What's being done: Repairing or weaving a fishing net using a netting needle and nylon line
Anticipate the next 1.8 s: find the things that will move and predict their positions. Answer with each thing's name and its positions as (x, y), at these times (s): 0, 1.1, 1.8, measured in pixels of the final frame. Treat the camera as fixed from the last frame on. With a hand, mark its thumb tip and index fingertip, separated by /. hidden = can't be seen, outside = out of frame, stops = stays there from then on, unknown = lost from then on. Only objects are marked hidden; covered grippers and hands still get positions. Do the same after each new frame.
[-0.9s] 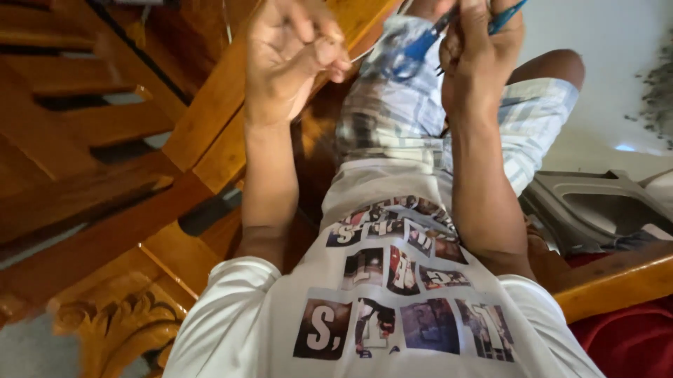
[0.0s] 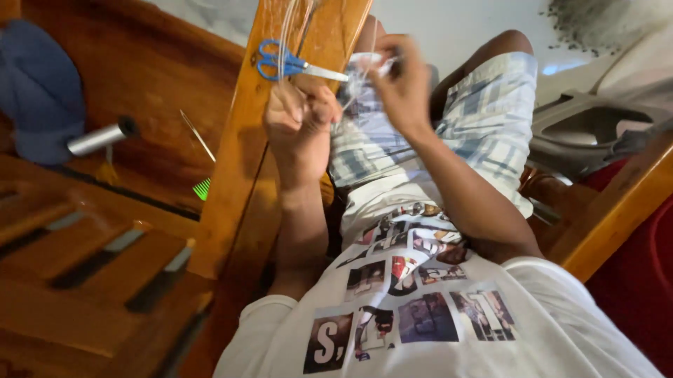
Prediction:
blue netting needle: (391, 65) (629, 33) (582, 59)
white nylon line with fishing net: (342, 105) (379, 77) (358, 134)
left hand: (325, 108)/(298, 118) (192, 128)/(204, 78) (242, 174)/(243, 151)
right hand: (359, 61)/(377, 46) (629, 8)/(630, 5) (586, 31)/(554, 51)

